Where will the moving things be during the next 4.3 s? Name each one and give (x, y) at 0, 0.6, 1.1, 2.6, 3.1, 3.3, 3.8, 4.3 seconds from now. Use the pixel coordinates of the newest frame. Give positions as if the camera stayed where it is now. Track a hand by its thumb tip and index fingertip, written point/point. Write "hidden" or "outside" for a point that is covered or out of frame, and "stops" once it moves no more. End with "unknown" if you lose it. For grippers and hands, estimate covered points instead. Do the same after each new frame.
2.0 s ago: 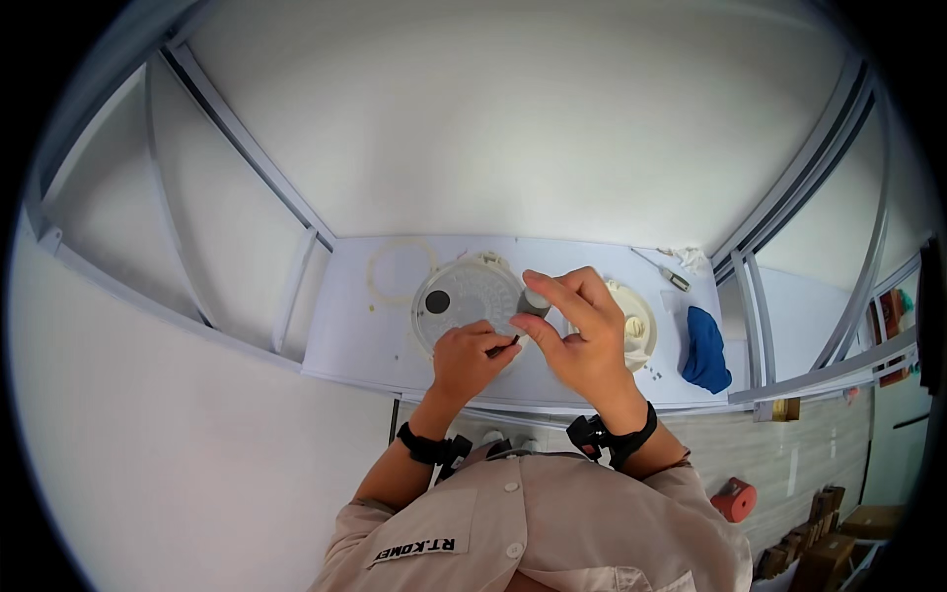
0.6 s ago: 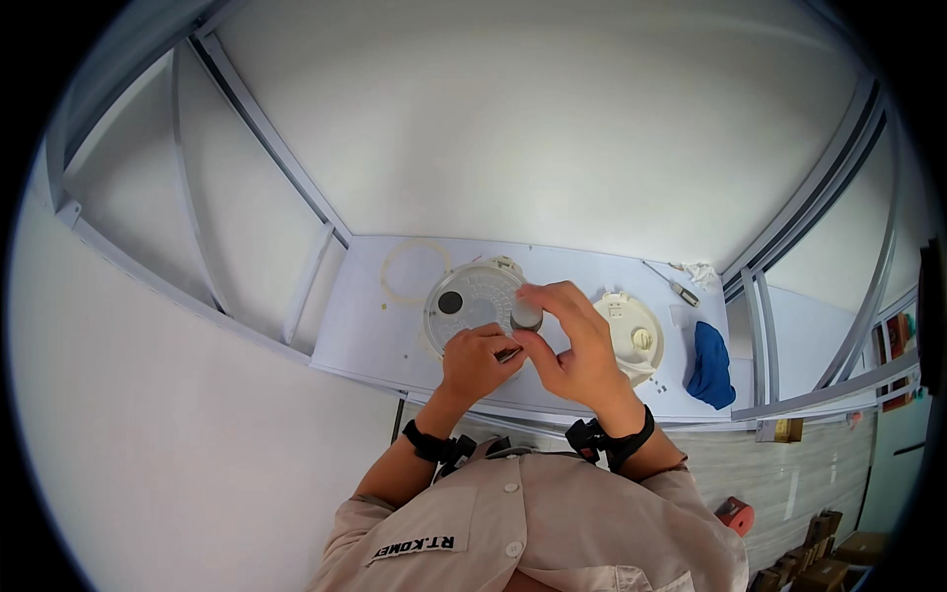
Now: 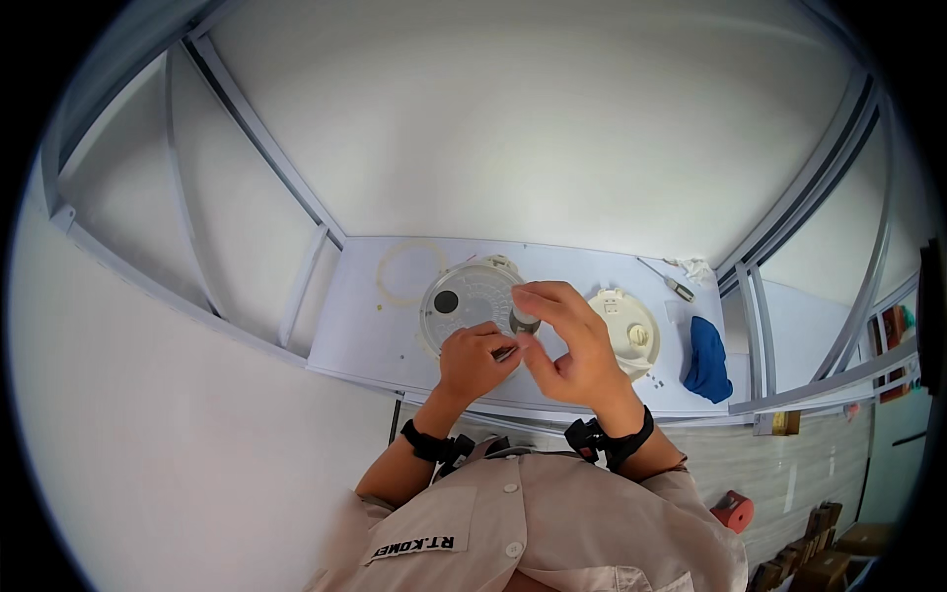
large grey-handled screwdriver: (522, 323) (535, 320) (541, 317) (542, 314) (545, 306) (543, 301) (546, 298) (552, 304)
right hand: (511, 343)/(515, 301) (534, 324)/(536, 284) (535, 326)/(538, 283) (525, 334)/(538, 268) (530, 322)/(557, 249) (544, 317)/(557, 247) (529, 314)/(564, 242) (536, 319)/(577, 244)

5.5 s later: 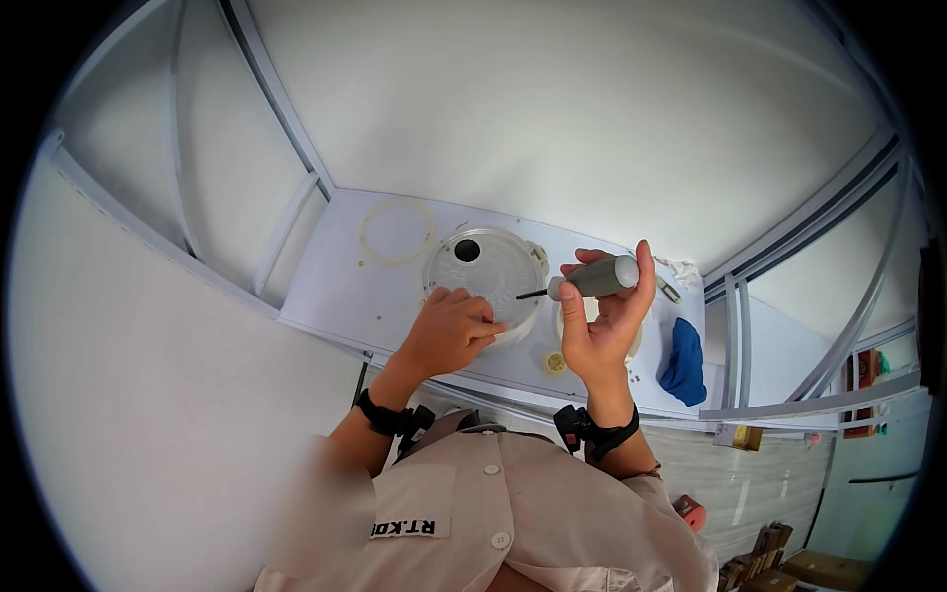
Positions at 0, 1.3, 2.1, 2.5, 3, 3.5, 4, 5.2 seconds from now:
large grey-handled screwdriver: (583, 281) (567, 292) (552, 293) (561, 296) (557, 292) (550, 292) (548, 293) (532, 299)
left hand: (492, 337)/(502, 330) (506, 326)/(502, 318) stops
right hand: (561, 289)/(636, 239) (542, 304)/(598, 244) (520, 306)/(571, 252) (519, 302)/(598, 265) (525, 302)/(579, 261) (533, 300)/(573, 243) (535, 295)/(560, 250) (527, 309)/(529, 272)

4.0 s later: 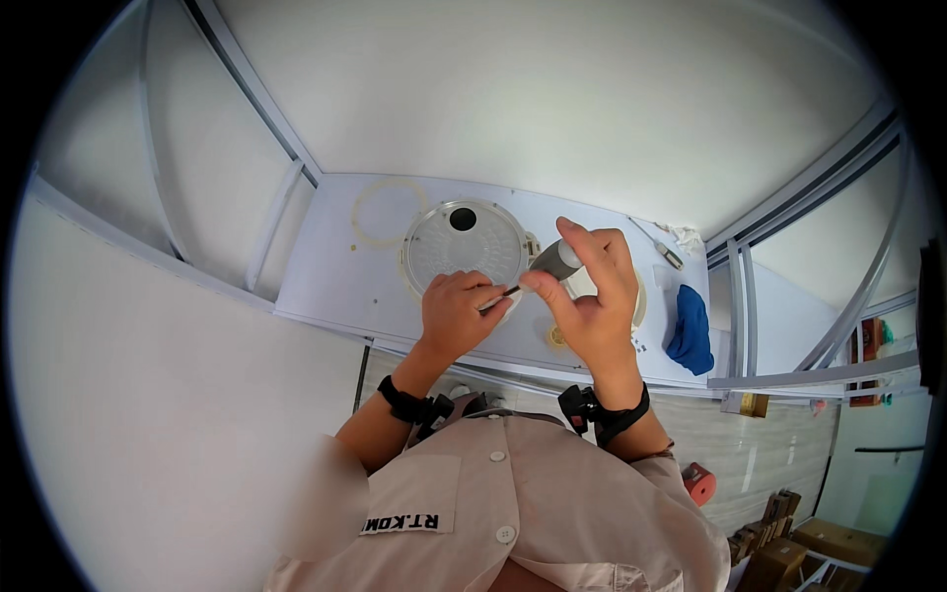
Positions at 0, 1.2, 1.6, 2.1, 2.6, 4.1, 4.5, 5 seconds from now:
right hand: (534, 269)/(557, 221) (525, 285)/(525, 246) (531, 270)/(531, 235) (545, 267)/(557, 230) (534, 271)/(542, 234) (540, 274)/(549, 233) (532, 273)/(542, 229) (549, 264)/(555, 211)

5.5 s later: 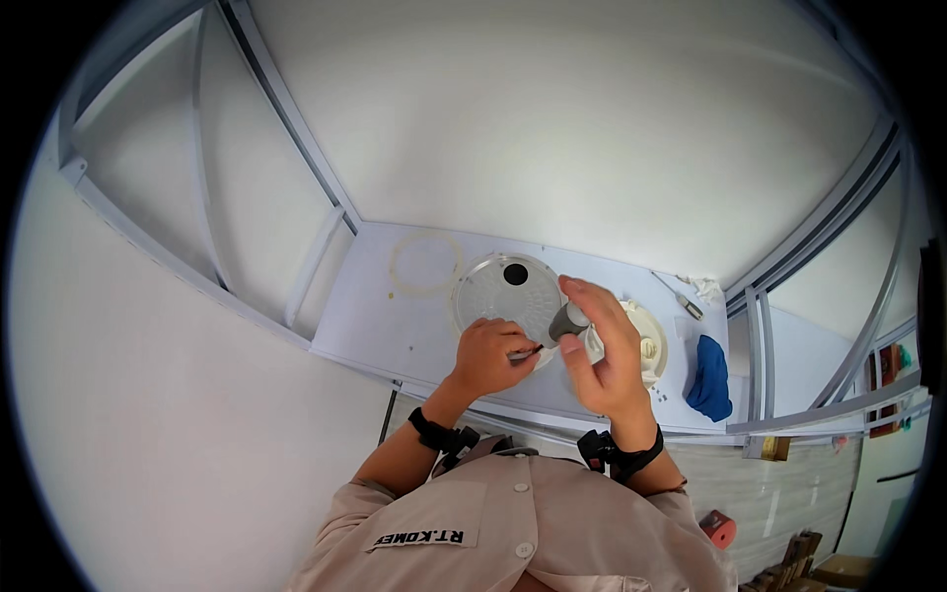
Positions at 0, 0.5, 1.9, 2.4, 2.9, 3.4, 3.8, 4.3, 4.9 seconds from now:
large grey-handled screwdriver: (564, 324) (572, 311) (568, 317) (561, 317) (568, 308) (561, 317) (574, 308) (601, 304) (604, 308)
right hand: (563, 332)/(568, 286) (568, 316)/(583, 259) (546, 339)/(576, 267) (550, 335)/(573, 270) (558, 326)/(585, 261) (566, 333)/(570, 272) (576, 325)/(593, 266) (601, 317)/(633, 266) (600, 321)/(632, 276)

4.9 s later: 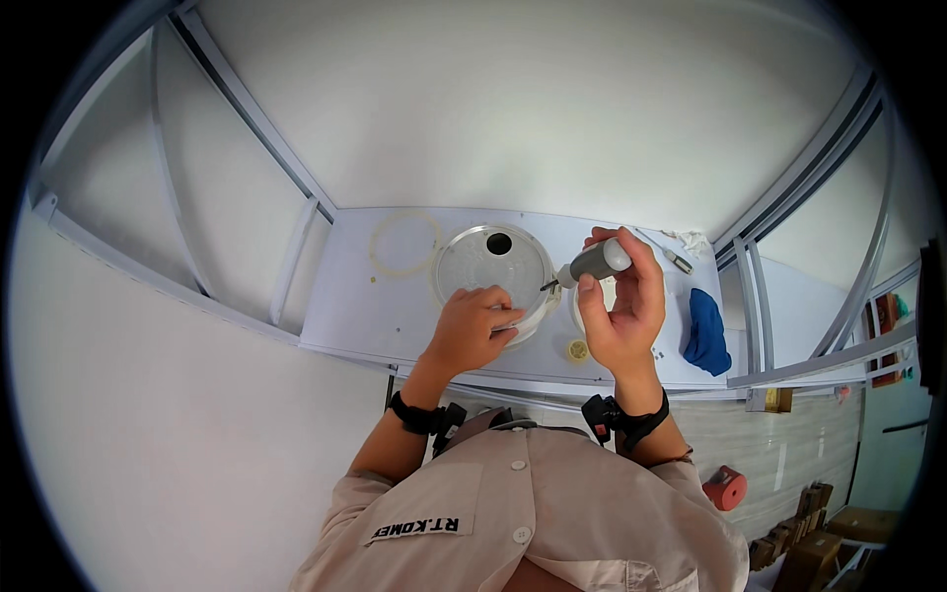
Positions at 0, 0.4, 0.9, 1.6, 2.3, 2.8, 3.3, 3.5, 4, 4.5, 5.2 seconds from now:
large grey-handled screwdriver: (586, 265) (584, 267) (579, 268) (570, 282) (555, 291) (555, 298) (562, 302) (558, 299) (557, 297) (556, 292) (543, 293)
left hand: (513, 333)/(521, 318) (480, 342)/(494, 333) (461, 330)/(476, 325) (529, 331)/(520, 322) (534, 346)/(521, 325) stops
right hand: (583, 279)/(612, 229) (582, 281)/(614, 231) (578, 281)/(606, 232) (568, 297)/(587, 244) (549, 305)/(565, 258) (545, 314)/(565, 265) (564, 314)/(578, 248) (559, 315)/(573, 249) (554, 310)/(565, 252) (551, 306)/(565, 248) (539, 311)/(539, 259)

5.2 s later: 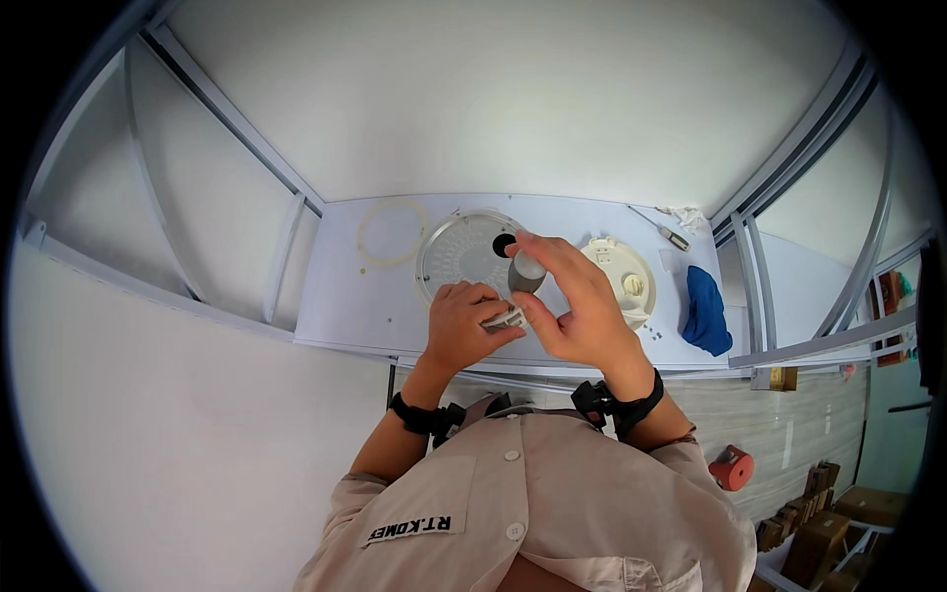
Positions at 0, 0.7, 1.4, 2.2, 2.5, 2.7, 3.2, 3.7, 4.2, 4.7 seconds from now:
large grey-handled screwdriver: (521, 278) (516, 277) (528, 277) (528, 292) (538, 290) (542, 285) (538, 292) (527, 299) (514, 301) (526, 295)
left hand: (519, 332)/(506, 311) (517, 339)/(503, 313) (516, 335)/(505, 311) (513, 322)/(501, 315) (514, 322)/(505, 314) (515, 322)/(510, 313) (507, 323)/(513, 312) stops
right hand: (519, 297)/(514, 243) (518, 291)/(508, 242) (528, 277)/(518, 242) (523, 304)/(521, 268) (541, 295)/(543, 256) (548, 287)/(552, 252) (548, 292)/(546, 257) (534, 302)/(541, 265) (517, 310)/(510, 281) (514, 302)/(532, 261)

